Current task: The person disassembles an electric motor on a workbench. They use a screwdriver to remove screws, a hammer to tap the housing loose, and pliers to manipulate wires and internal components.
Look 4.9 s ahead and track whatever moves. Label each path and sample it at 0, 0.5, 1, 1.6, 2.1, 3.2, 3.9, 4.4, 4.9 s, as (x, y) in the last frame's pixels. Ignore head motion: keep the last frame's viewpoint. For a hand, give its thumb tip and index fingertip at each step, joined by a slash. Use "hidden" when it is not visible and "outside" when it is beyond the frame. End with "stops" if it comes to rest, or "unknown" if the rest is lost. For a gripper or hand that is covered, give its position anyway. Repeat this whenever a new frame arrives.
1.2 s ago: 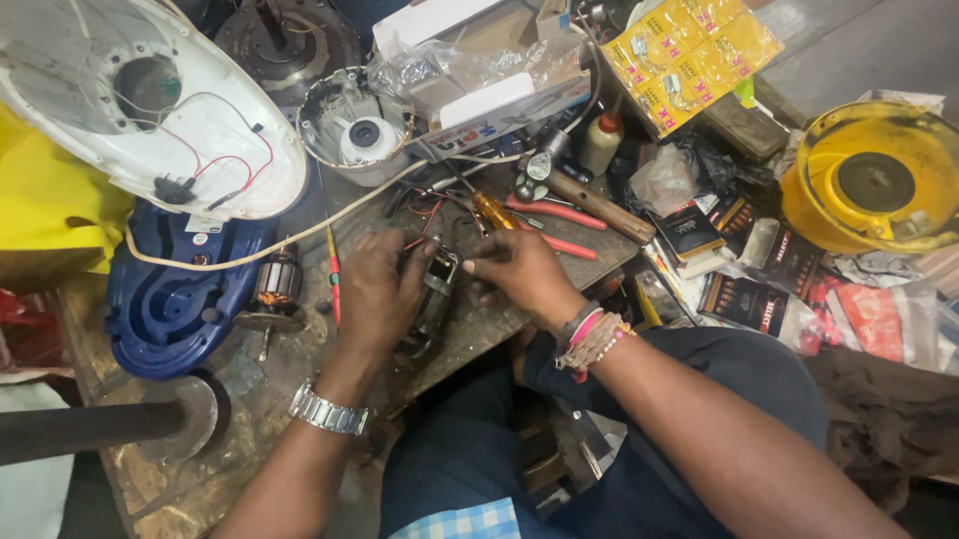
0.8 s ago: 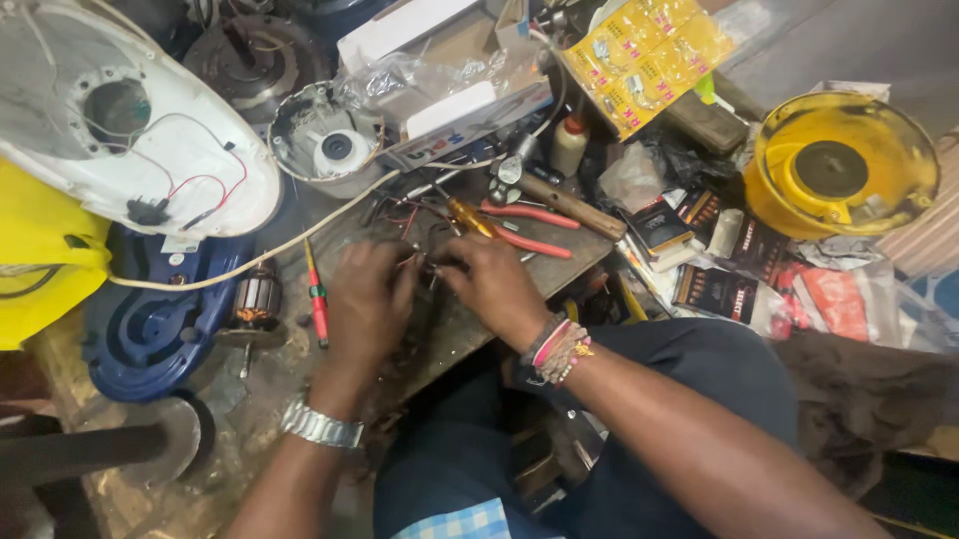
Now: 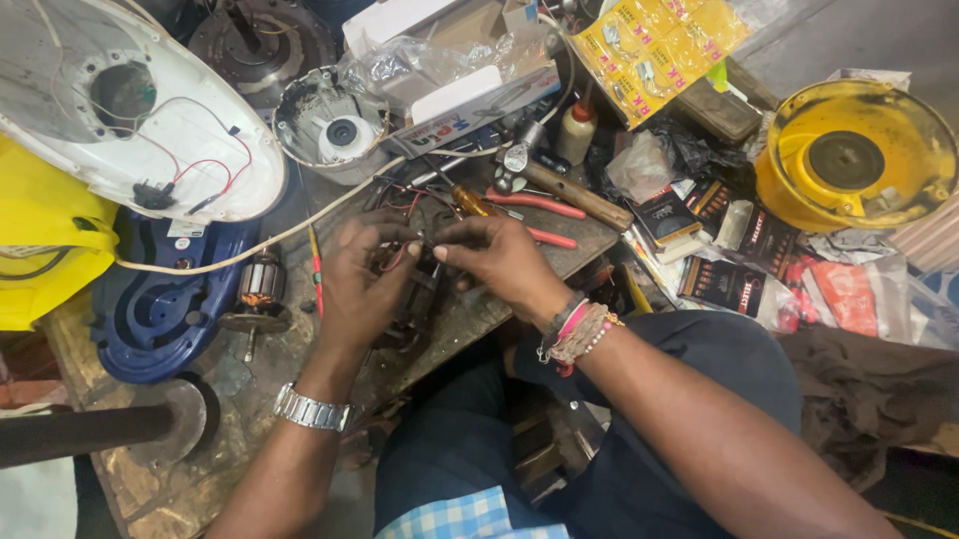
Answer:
red-handled pliers: (521, 214) (521, 214) (507, 214) (508, 259) (479, 317) (478, 317) (577, 272) (648, 203) (651, 213)
right hand: (438, 253)/(436, 245) (530, 232)/(537, 212) (525, 230)/(530, 221) (525, 262)/(526, 269) (482, 364)/(479, 353) (484, 354)/(480, 344) (577, 314)/(595, 282) (674, 230)/(675, 203) (520, 227)/(515, 215)

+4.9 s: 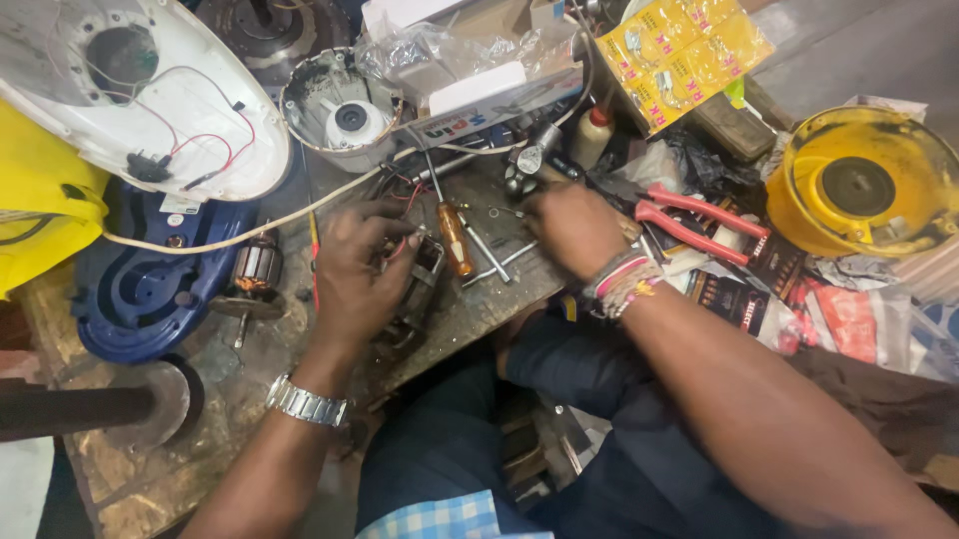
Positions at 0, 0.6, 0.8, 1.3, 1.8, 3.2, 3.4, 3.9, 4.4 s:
small thin metal pin: (509, 213) (507, 211) (506, 211) (504, 209) (462, 250) hidden hidden hidden hidden
left hand: (413, 242)/(407, 232) (411, 241)/(403, 231) (413, 239)/(406, 230) (416, 244)/(408, 232) (415, 243)/(407, 234) (414, 246)/(406, 235) (400, 244)/(409, 213) (409, 240)/(409, 222) (410, 233)/(404, 219)
right hand: (533, 226)/(527, 213) (526, 212)/(526, 205) (524, 220)/(521, 213) (512, 236)/(519, 196) (463, 260)/(468, 236) (472, 287)/(476, 235) (471, 276)/(469, 246) (450, 270)/(447, 247) (477, 256)/(484, 250)

